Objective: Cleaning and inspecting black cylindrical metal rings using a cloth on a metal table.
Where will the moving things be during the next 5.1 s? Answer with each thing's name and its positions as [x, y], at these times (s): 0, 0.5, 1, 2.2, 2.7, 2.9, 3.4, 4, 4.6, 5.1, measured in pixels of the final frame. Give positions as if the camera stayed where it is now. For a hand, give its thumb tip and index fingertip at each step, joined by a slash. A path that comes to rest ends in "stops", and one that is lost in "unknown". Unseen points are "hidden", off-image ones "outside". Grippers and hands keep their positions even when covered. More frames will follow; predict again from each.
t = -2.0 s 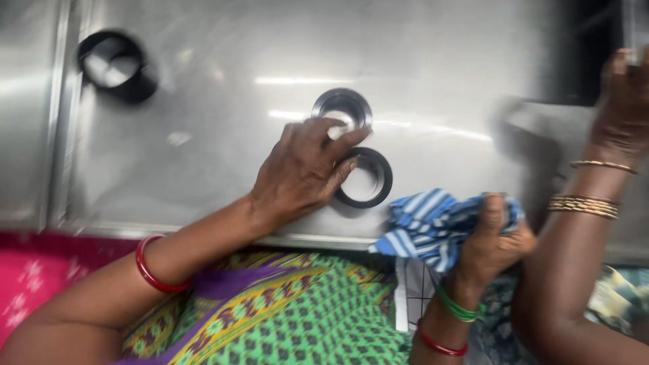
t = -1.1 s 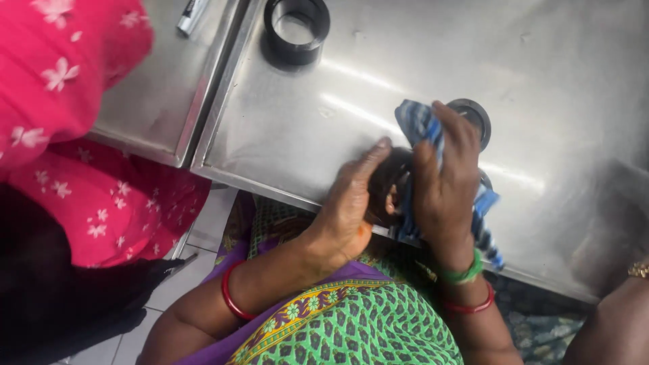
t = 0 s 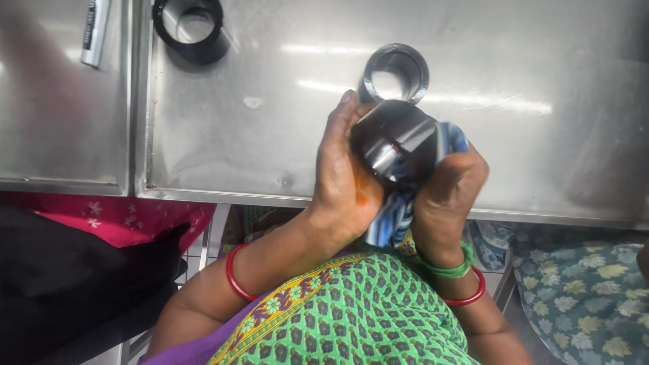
blue striped cloth: [411, 193] [471, 189] [517, 171] [408, 165] [386, 185] [415, 153] [411, 170] [406, 161] [443, 170] [461, 182]
black metal ring: [396, 142] [329, 156] [215, 85] [223, 89] stops
black metal ring: [438, 145] [438, 145] [438, 145] [392, 174] [382, 177] [389, 160] [393, 157] [395, 153] [381, 126] [297, 90]
left hand: [346, 98]/[385, 103] [294, 78]/[373, 119] [286, 106]/[286, 81] [374, 123]/[384, 154] [373, 117]/[383, 132] [346, 105]/[384, 122] [347, 76]/[390, 93] [364, 70]/[409, 98] [358, 74]/[385, 93] [341, 122]/[324, 104]
right hand: [449, 160]/[415, 144] [443, 180]/[433, 163] [530, 137]/[515, 149] [429, 128]/[404, 138] [409, 120]/[392, 150] [461, 113]/[412, 137] [475, 112]/[401, 142] [469, 112]/[427, 137] [536, 146]/[463, 155] [553, 150]/[483, 162]

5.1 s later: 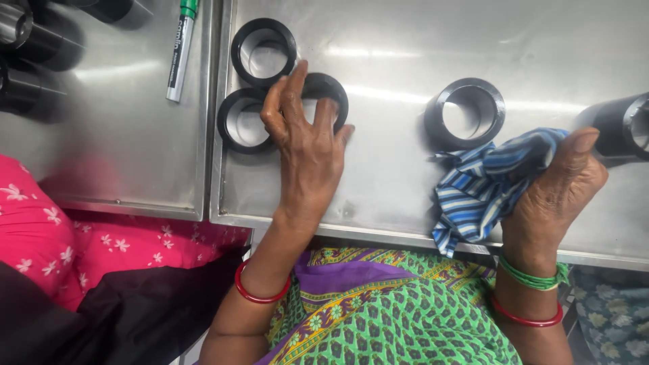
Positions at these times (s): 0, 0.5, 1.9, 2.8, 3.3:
blue striped cloth: [487, 188] [496, 199] [437, 169] [540, 196] [521, 173]
black metal ring: [317, 102] [310, 79] stops
black metal ring: [469, 114] [423, 137] [416, 166] [368, 155] [346, 136]
black metal ring: [626, 128] [626, 128] [626, 128] outside [558, 122]
left hand: [360, 131]/[342, 114] [420, 167]/[427, 149] [403, 113]/[419, 118] [396, 180]/[361, 158] [397, 158]/[371, 149]
right hand: [586, 150]/[510, 166] [609, 169]/[562, 174] [437, 112]/[441, 139] [598, 126]/[602, 154] [531, 138]/[550, 137]

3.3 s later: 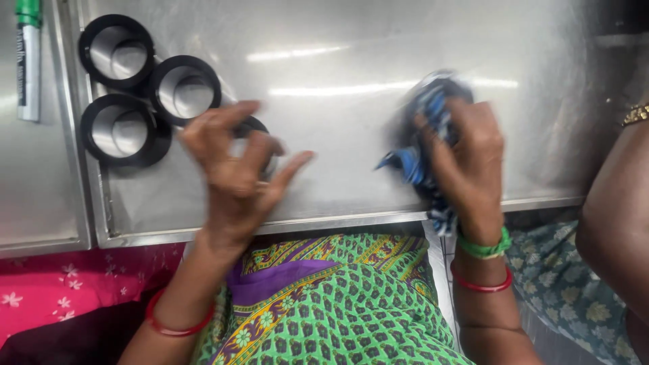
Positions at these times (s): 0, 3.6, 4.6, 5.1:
blue striped cloth: [426, 152] [416, 148] [386, 166] [417, 179]
black metal ring: [438, 101] hidden [375, 194] [261, 204]
left hand: [308, 159]/[277, 156] [363, 187]/[381, 177] [386, 123]/[394, 129] [240, 126]/[291, 121]
right hand: [427, 116]/[443, 113] [367, 196]/[367, 180] [449, 126]/[405, 125] [479, 133]/[477, 122]

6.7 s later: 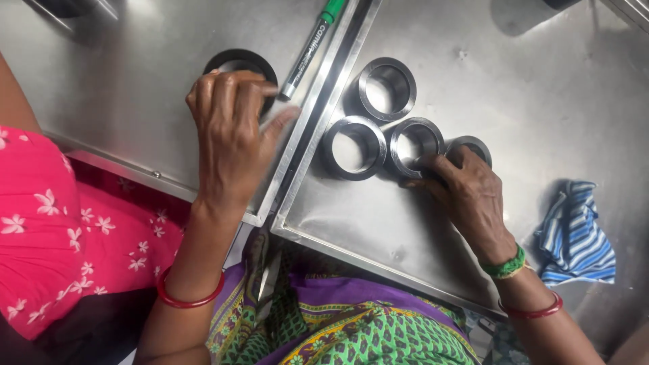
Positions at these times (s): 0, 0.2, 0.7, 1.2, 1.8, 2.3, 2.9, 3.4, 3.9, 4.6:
black metal ring: [385, 89] [385, 89] [385, 89] [385, 89] [385, 89] [385, 89] [385, 89] [385, 89] [385, 89] [341, 61]
black metal ring: [355, 148] [355, 148] [355, 148] [355, 148] [355, 148] [355, 148] [355, 148] [355, 148] [355, 148] [303, 116]
black metal ring: [415, 146] [415, 146] [435, 163] [426, 194] [413, 207] [413, 207] [406, 189] [256, 187] [96, 83] [3, 35]
black metal ring: [467, 159] [471, 159] [510, 207] [510, 207] [510, 207] [510, 207] [481, 197] [436, 167] outside outside
black metal ring: [241, 79] [238, 62] stops
left hand: [301, 118]/[271, 97] [383, 184]/[373, 150] [385, 146]/[399, 132] [375, 137]/[380, 131] [376, 134]/[378, 127] [369, 128]/[370, 127] [409, 221]/[403, 215] [299, 183]/[295, 178] [175, 116]/[166, 95] [341, 149]/[338, 145]
right hand: [417, 182]/[429, 163] [432, 181]/[433, 161] [437, 206]/[462, 153] [417, 164]/[432, 157] [396, 214]/[406, 160] [387, 161]/[402, 153] [475, 193]/[491, 182] [463, 170]/[458, 167] [242, 43]/[243, 19] [359, 115]/[353, 84]

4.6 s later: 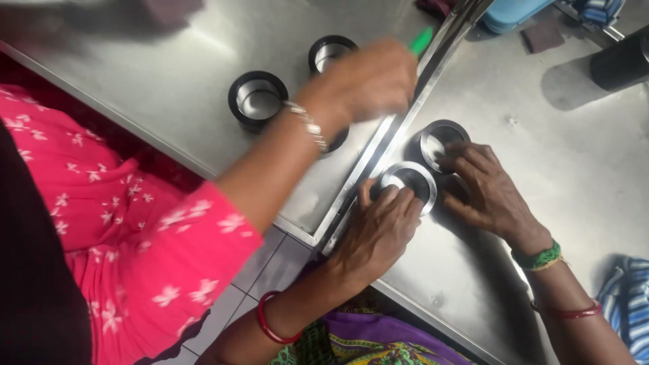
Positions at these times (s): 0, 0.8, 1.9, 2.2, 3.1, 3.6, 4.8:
black metal ring: [443, 146] [346, 99] hidden hidden hidden hidden hidden
black metal ring: [408, 190] [265, 159] hidden hidden hidden hidden hidden
left hand: [417, 217]/[414, 213] [283, 172]/[275, 164] [430, 195]/[433, 185] [510, 224]/[521, 220] [508, 293]/[531, 294] [519, 308]/[543, 295] [554, 280]/[560, 249]
right hand: [438, 190]/[439, 162] [344, 133]/[351, 118] outside outside outside outside outside/[621, 337]

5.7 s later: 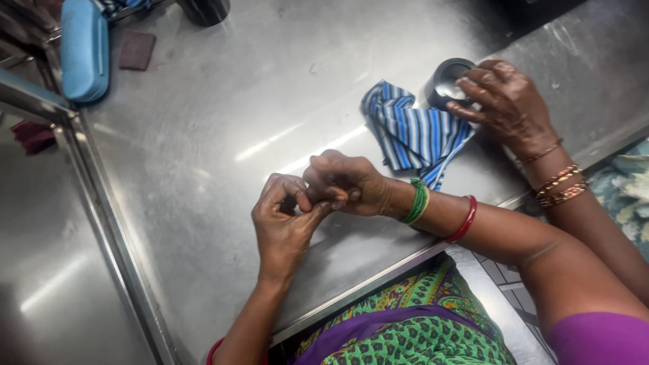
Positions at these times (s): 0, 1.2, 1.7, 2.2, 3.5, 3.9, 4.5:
blue striped cloth: [416, 134] [416, 134] [416, 134] [416, 134] [402, 145] [389, 186] [416, 259]
left hand: [333, 202]/[309, 204] [309, 202]/[319, 187] [342, 214]/[329, 186] [335, 227]/[336, 188] [284, 153]/[275, 146] [382, 184]/[354, 148] [498, 227]/[504, 141]
right hand: [320, 161]/[338, 191] [305, 271]/[338, 237] [303, 274]/[335, 242] [305, 274]/[346, 242] [368, 151]/[375, 123] [431, 129]/[425, 127] [508, 239]/[441, 150]

